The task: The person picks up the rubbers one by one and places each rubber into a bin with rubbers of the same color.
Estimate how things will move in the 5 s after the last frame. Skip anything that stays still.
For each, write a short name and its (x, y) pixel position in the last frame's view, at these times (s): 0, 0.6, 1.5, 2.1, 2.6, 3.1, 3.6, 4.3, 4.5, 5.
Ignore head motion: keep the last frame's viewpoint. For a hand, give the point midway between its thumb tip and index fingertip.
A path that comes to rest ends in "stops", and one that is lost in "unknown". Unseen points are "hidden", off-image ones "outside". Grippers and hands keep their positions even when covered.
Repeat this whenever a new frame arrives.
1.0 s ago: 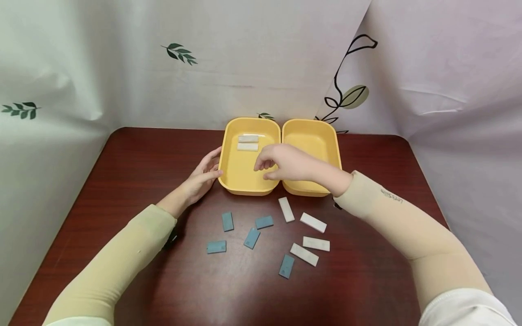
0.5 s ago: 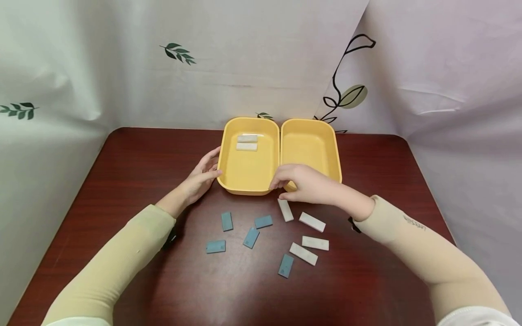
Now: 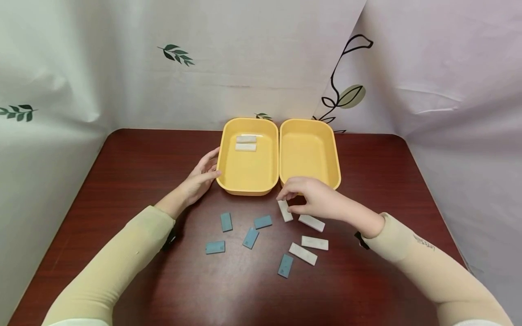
white rectangular rubber: (285, 210) (285, 210) (285, 208) (283, 209) (282, 212) (281, 214) (281, 213) (280, 210) (279, 211) (274, 208)
right hand: (281, 207) (287, 217) (283, 212) (283, 214) (283, 216) (280, 218) (281, 218) (281, 213) (280, 214) (277, 210)

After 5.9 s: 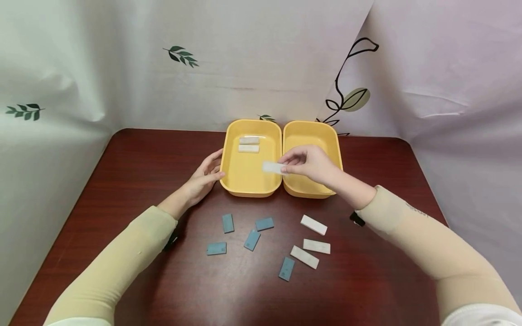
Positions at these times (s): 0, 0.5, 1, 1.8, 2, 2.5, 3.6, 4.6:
white rectangular rubber: (275, 168) (272, 151) (261, 146) (257, 144) (256, 147) (250, 152) stops
right hand: (278, 167) (275, 150) (262, 144) (257, 142) (255, 144) (247, 149) (246, 153) (247, 156)

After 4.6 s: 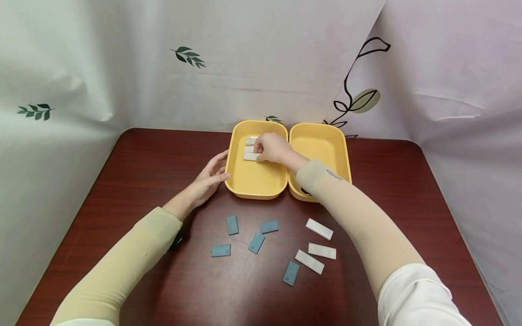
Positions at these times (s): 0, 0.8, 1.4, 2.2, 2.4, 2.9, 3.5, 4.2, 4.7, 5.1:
right hand: (253, 157) (253, 158) (253, 158) (252, 153) (253, 150) (257, 150) (269, 167) (285, 198) (296, 214) (303, 221)

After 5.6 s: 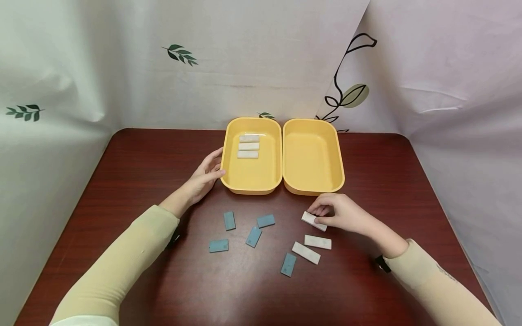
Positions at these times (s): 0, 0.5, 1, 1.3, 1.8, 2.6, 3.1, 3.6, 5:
white rectangular rubber: (315, 221) (315, 221) (314, 221) (314, 221) (313, 222) (313, 225) (308, 225) (303, 219) (294, 167)
right hand: (310, 219) (314, 219) (311, 223) (311, 223) (311, 225) (308, 226) (303, 226) (297, 220) (289, 165)

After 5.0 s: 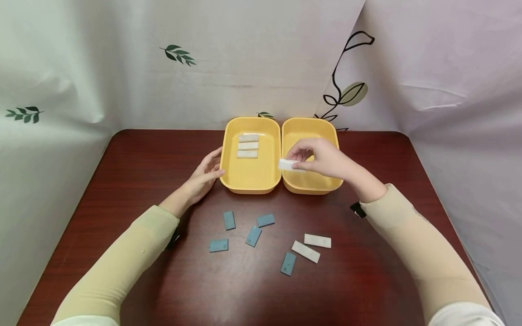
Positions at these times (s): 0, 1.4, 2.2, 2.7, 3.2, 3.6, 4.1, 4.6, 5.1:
white rectangular rubber: (293, 166) (264, 139) (257, 149) (252, 154) (247, 160) stops
right hand: (287, 164) (257, 136) (250, 145) (246, 150) (241, 157) stops

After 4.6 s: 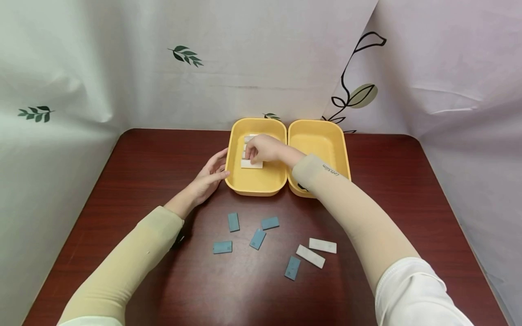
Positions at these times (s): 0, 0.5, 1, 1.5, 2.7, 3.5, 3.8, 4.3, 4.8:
right hand: (245, 160) (246, 160) (247, 161) (246, 161) (249, 159) (256, 149) (262, 155) (271, 174) (281, 196)

